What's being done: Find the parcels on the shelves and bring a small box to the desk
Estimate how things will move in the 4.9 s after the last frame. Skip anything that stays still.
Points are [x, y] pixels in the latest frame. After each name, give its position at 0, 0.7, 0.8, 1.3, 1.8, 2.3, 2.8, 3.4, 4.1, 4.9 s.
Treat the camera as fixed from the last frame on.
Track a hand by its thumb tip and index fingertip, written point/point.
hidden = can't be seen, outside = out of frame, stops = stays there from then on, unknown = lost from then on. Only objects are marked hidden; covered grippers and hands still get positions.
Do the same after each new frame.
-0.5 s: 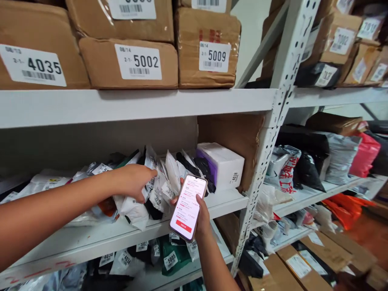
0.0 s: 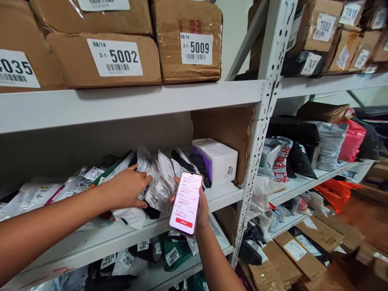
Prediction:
smartphone: [186, 203] [187, 203] [187, 203] [186, 244] [189, 248] [212, 152] [222, 153] stops
white mailer labeled 5023: [167, 171] [167, 171] [167, 171] [167, 171] [167, 171] [167, 171] [167, 171] [167, 171] [162, 171] [161, 176]
white mailer labeled 5020: [160, 186] [160, 186] [160, 186] [160, 186] [160, 186] [160, 186] [160, 186] [163, 193] [160, 195] [156, 196]
small black mailer with white label: [149, 206] [149, 206] [149, 206] [149, 206] [149, 206] [149, 206] [143, 198] [148, 208] stops
left hand: [146, 204]/[148, 184] [148, 201]/[147, 186] [151, 199]/[146, 186] [174, 266]/[168, 237] [165, 285]/[165, 252] [137, 187]/[139, 183] [126, 193]/[129, 186] [145, 195]/[142, 191] unknown
right hand: [201, 184]/[175, 179] [202, 185]/[175, 179] [203, 187]/[176, 181] [207, 215]/[173, 216] [207, 218]/[171, 216] [223, 146]/[205, 144] [231, 154]/[213, 154] [164, 199]/[168, 188] [173, 191]/[168, 178] [183, 175]/[178, 174]

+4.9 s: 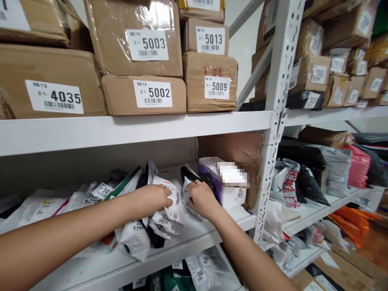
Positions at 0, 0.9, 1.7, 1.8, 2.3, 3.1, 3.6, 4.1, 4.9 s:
white mailer labeled 5026: [190, 198] [191, 200] [191, 205] [193, 206] [190, 205] [191, 205] [193, 207] [191, 208] [191, 203]
black plastic mailer: [192, 176] [192, 176] [200, 195] [201, 199] [195, 199] [198, 201] [198, 201] [197, 204] [200, 205]
black mailer with white label: [209, 183] [209, 183] [209, 183] [209, 183] [209, 183] [209, 183] [209, 183] [211, 189] [208, 190]
left hand: [159, 203]/[164, 209] [167, 199]/[172, 208] [166, 197]/[188, 206] [167, 199]/[188, 207] [183, 184]/[195, 176] [196, 180]/[196, 185] [200, 188]/[199, 193] [196, 193]/[208, 177] [195, 196]/[191, 199]
right hand: [192, 196]/[186, 194] [195, 220]/[190, 213] [197, 220]/[191, 207] [199, 220]/[194, 205] [198, 215]/[191, 201] [197, 216]/[190, 202] [198, 213]/[205, 199] [198, 213]/[202, 197] [210, 209]/[227, 196]

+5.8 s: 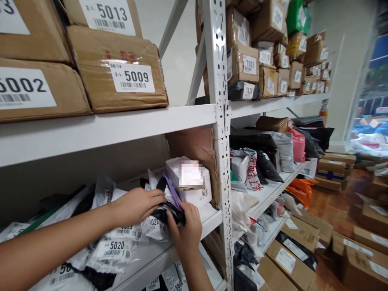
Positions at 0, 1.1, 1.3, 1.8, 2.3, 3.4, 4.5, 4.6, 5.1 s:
white mailer labeled 5023: [124, 218] [120, 210] [122, 209] [122, 209] [127, 208] [127, 213] [135, 207] [136, 207] [140, 206]
white mailer labeled 5020: [113, 247] [100, 229] [101, 231] [104, 238] [104, 238] [115, 255] [125, 244] [128, 236] [131, 224]
white mailer labeled 5026: [154, 224] [154, 224] [154, 224] [154, 224] [154, 224] [154, 224] [157, 207] [158, 207] [157, 214]
black plastic mailer: [161, 216] [154, 203] stops
white mailer labeled 5014: [58, 276] outside outside outside outside stops
left hand: [157, 205]/[166, 204] outside/[70, 222] outside/[72, 229] [65, 278]/[94, 233] [85, 252]/[95, 245] [97, 257]/[104, 255] [105, 238]/[113, 241] [110, 229]/[117, 232] [125, 210]/[122, 218]
right hand: [174, 210]/[176, 204] [98, 263]/[89, 249] [117, 251]/[103, 241] [112, 253]/[112, 239] [133, 246]/[121, 234] [131, 252]/[130, 247] [144, 224]/[141, 212] [144, 224]/[142, 213] [112, 267]/[105, 259]

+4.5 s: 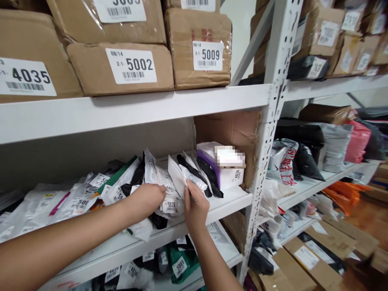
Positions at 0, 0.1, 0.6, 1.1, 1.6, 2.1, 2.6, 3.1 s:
white mailer labeled 5020: [170, 202] [171, 197] [173, 190] [172, 189] [169, 185] stops
white mailer labeled 5014: [141, 227] [141, 227] [141, 227] [141, 227] [141, 227] [126, 219] [130, 204] [122, 207]
small black mailer with white label: [158, 220] [158, 220] [158, 220] [149, 204] [146, 198] [155, 199] [152, 187] [153, 186]
green mailer: [118, 175] [118, 175] [118, 175] hidden hidden hidden [113, 179] [108, 190]
left hand: [157, 195]/[161, 198] [160, 189]/[164, 192] [170, 178]/[168, 183] [144, 182]/[156, 182] [161, 178]/[159, 184] [149, 182]/[154, 181] [134, 215]/[135, 211] [124, 222]/[127, 212]
right hand: [187, 189]/[185, 180] [187, 189]/[185, 181] [167, 213]/[165, 206] [172, 207]/[169, 206] [155, 212]/[167, 196] [155, 211]/[167, 191] [147, 217]/[152, 209] [149, 213]/[150, 209]

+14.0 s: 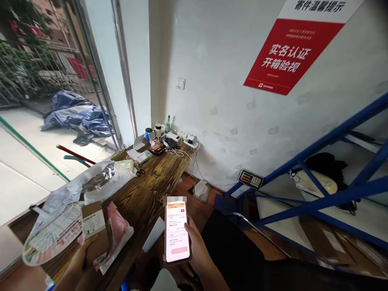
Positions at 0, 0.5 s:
smartphone: [176, 230] [173, 203]
right hand: [184, 222]/[179, 218] [179, 188]/[173, 193]

